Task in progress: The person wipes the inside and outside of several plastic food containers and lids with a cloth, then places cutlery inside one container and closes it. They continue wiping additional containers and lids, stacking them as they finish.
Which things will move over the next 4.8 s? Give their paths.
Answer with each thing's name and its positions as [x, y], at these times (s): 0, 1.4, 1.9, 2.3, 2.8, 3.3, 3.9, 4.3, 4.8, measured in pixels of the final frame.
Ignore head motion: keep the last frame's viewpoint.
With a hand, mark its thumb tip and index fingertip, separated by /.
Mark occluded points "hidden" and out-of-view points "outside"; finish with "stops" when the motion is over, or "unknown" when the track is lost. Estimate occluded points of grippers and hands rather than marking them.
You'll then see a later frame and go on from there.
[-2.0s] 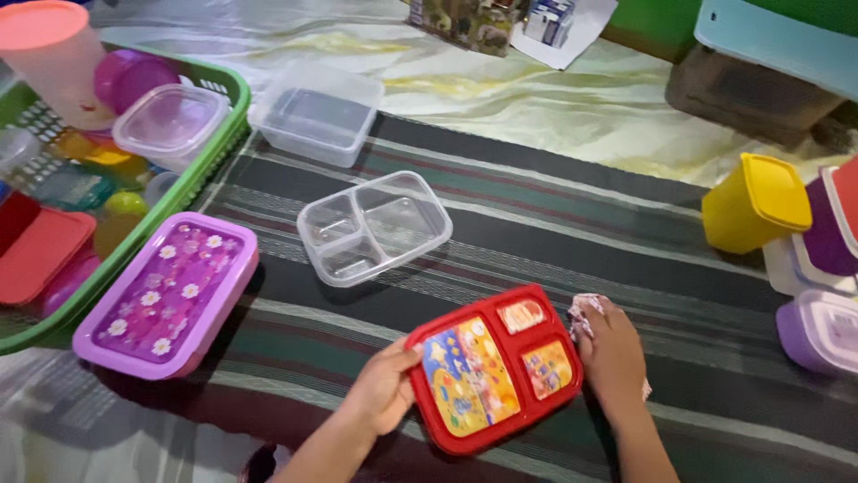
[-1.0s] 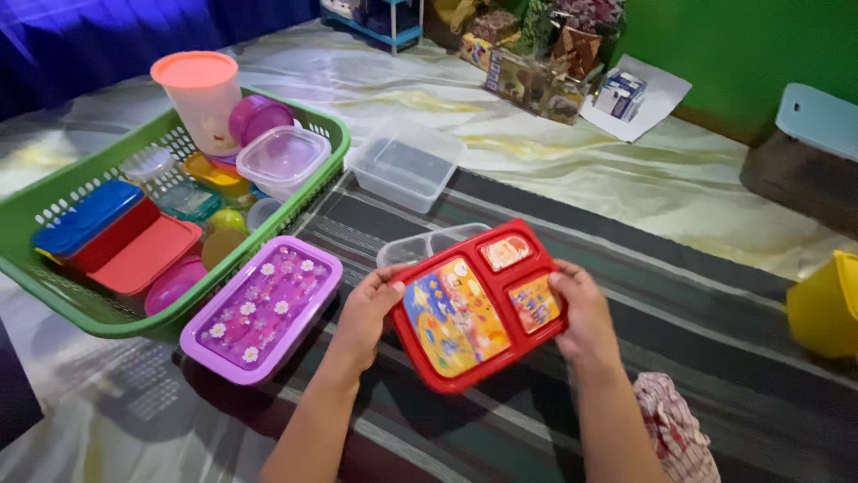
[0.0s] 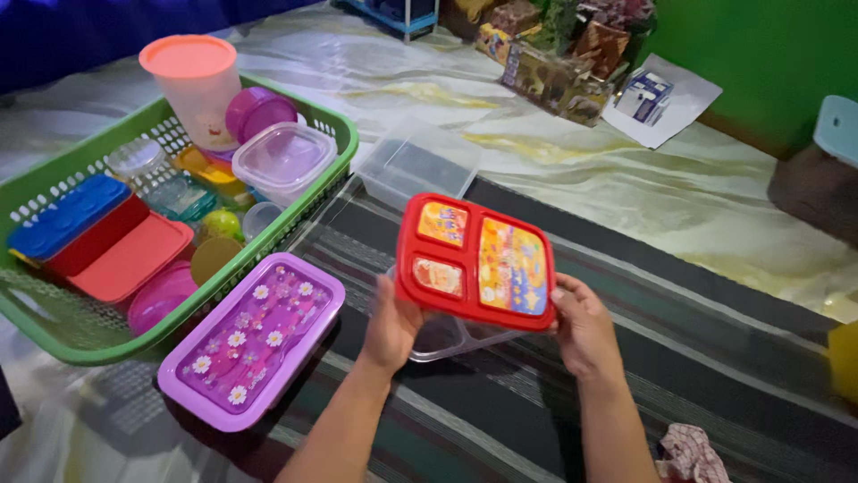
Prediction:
red lunch box lid with cartoon stickers: [476, 262] [484, 335] [491, 340] [487, 336] [490, 342] [499, 206] [429, 135] stops
clear divided lunch box base: [453, 334] hidden hidden hidden hidden [487, 225] [428, 160] [421, 172] [421, 172]
left hand: [392, 279]/[419, 252] [416, 289]/[429, 268] [428, 296]/[439, 272] [428, 296]/[438, 272] [425, 294]/[435, 272] [405, 262]/[422, 259] [425, 265]/[443, 263] [436, 267]/[451, 265] [257, 275]/[257, 255]
right hand: [554, 290]/[549, 275] [554, 295]/[543, 311] [556, 293]/[558, 310] [541, 308]/[562, 308] [551, 319]/[564, 320] [577, 234]/[559, 232] [502, 142]/[500, 151] [473, 238]/[479, 228] [410, 320]/[416, 278]

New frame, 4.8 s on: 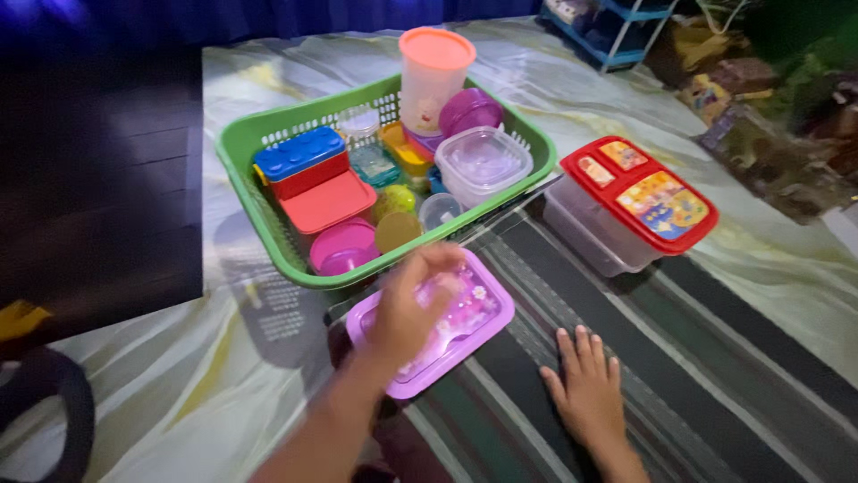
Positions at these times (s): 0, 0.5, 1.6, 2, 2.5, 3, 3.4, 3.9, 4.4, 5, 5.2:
small round translucent purple container: [343, 248] [348, 244] outside outside outside hidden hidden hidden outside outside outside
left hand: [451, 282]/[454, 263] [362, 261]/[359, 240] outside outside outside outside outside outside outside outside outside
right hand: [545, 371]/[566, 331] [546, 368]/[567, 329] outside outside outside outside outside outside outside outside outside

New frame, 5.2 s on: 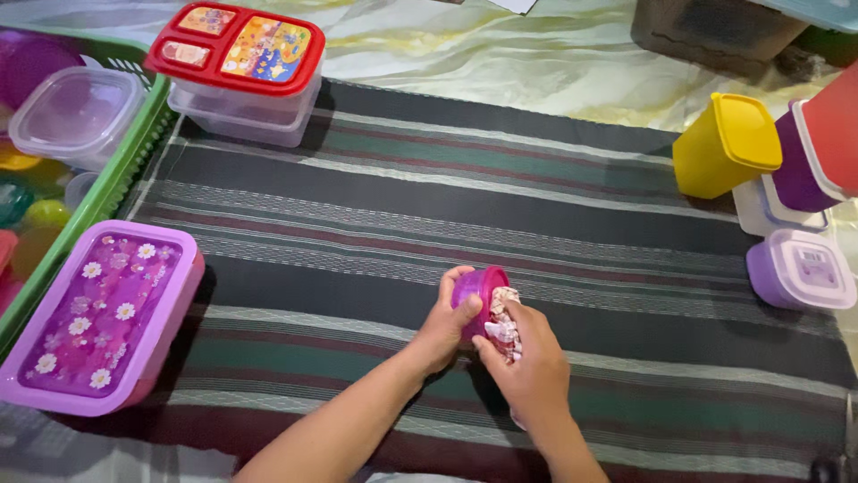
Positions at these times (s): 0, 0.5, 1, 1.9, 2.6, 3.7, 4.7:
red and white checkered cloth: [504, 322] [532, 364] [578, 358] [504, 392] hidden [540, 323] [569, 362]
round magenta lid: [492, 302] [516, 304] [539, 298] [548, 295] stops
small round translucent purple container: [471, 301] [477, 304] [466, 285] [487, 320] [491, 319] [483, 323] [499, 321]
left hand: [473, 297]/[475, 269] [463, 288]/[479, 267] [418, 259]/[470, 258] [491, 336]/[493, 283] [496, 340]/[497, 281] [485, 297]/[487, 288] [478, 314]/[479, 285]
right hand: [481, 341]/[505, 304] [533, 322]/[528, 297] [587, 305]/[594, 304] [487, 341]/[482, 329] [483, 346]/[489, 325] [494, 329]/[490, 315] [603, 324]/[579, 305]

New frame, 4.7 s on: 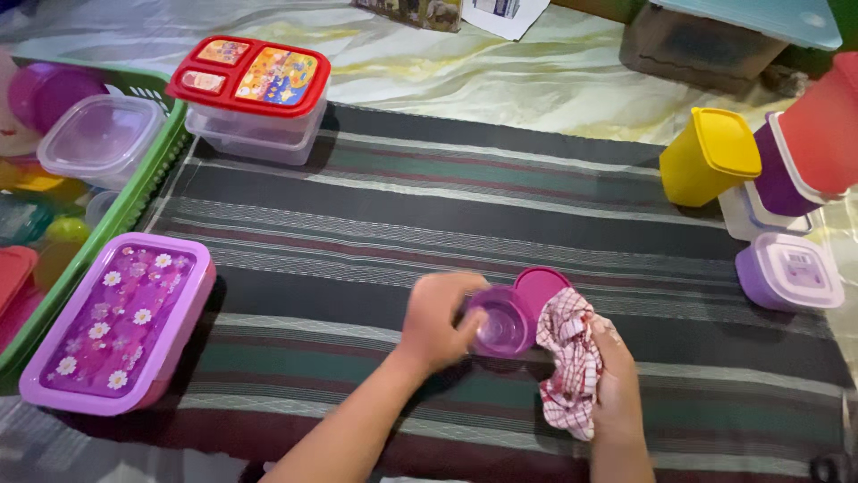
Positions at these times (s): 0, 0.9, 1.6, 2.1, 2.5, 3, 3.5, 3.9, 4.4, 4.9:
red and white checkered cloth: [567, 360] [539, 327] [509, 306] [533, 348] [529, 359] [596, 364] [538, 275] [529, 301] [538, 275] [540, 308]
small round translucent purple container: [499, 322] [513, 339] [487, 334] [488, 321] [504, 343] [426, 265] [433, 263] stops
left hand: [478, 314]/[479, 287] [510, 355]/[515, 341] [468, 310]/[489, 310] [450, 302]/[487, 298] [501, 348]/[488, 349] [466, 298]/[448, 260] [542, 335]/[521, 242] [532, 327]/[520, 239] stops
right hand: [597, 322]/[574, 305] [539, 304]/[534, 295] [506, 325]/[516, 304] [534, 341]/[538, 325] [545, 319]/[530, 313] [609, 334]/[603, 323] [547, 290]/[539, 264] [534, 315]/[523, 299] [545, 287]/[538, 272] [547, 318]/[538, 303]

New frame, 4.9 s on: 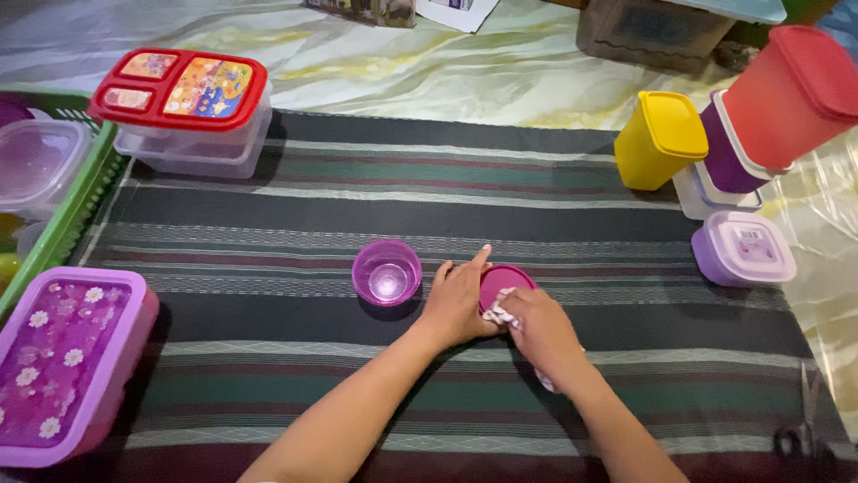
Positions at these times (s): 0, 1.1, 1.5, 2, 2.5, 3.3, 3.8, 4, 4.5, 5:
red and white checkered cloth: [503, 310] [599, 354] [575, 339] [484, 324] [496, 301] [485, 298] [479, 337] [479, 321] [484, 313] [516, 317]
round magenta lid: [507, 291] [520, 296] [532, 308] [486, 312] [482, 315] [475, 316] [480, 304] [494, 304] [471, 303] [431, 278]
left hand: [503, 331]/[482, 246] [514, 323]/[507, 266] [501, 300]/[529, 310] [464, 280]/[504, 279] [467, 281]/[505, 266] [462, 280]/[499, 263] [456, 276]/[493, 259] [466, 283]/[506, 268] [445, 278]/[481, 255] [395, 253]/[438, 233]
right hand: [510, 320]/[500, 306] [599, 324]/[590, 308] [580, 318]/[579, 296] [487, 342]/[486, 310] [492, 320]/[491, 296] [485, 311]/[483, 290] [478, 352]/[475, 330] [478, 333]/[478, 311] [480, 320]/[486, 304] [501, 325]/[515, 299]

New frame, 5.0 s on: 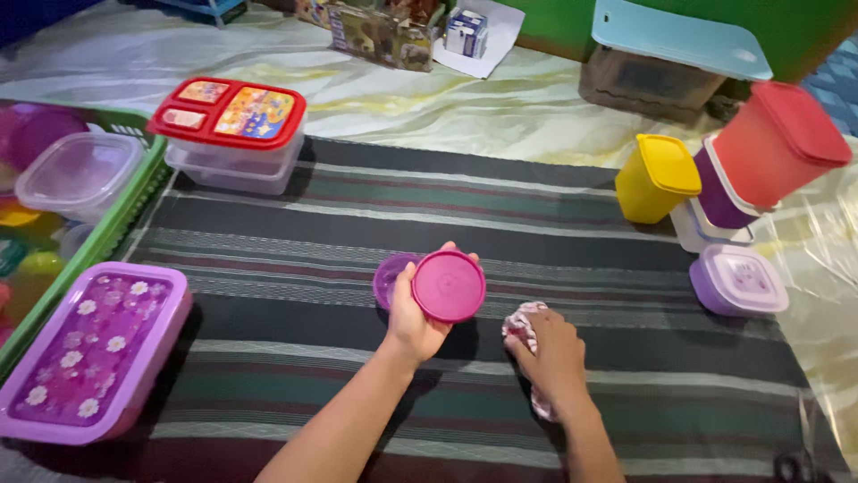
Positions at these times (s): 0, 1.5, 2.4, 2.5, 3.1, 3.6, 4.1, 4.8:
round magenta lid: [448, 286] [423, 287] [423, 289] [428, 283] [774, 251] [765, 257] hidden hidden
small round translucent purple container: [394, 280] [421, 302] [424, 304] [428, 298] [752, 267] [749, 271] hidden hidden
left hand: [414, 261]/[454, 245] [408, 283]/[409, 266] [405, 279]/[411, 267] [407, 277]/[413, 264] [414, 276]/[423, 268] [407, 275]/[416, 266] [370, 245]/[377, 226] [123, 246]/[59, 242]
right hand: [511, 336]/[524, 313] [443, 257]/[442, 260] [438, 260]/[438, 265] [447, 266]/[442, 263] [796, 255]/[785, 259] [790, 264]/[796, 267] [422, 231]/[417, 225] [196, 226]/[193, 225]

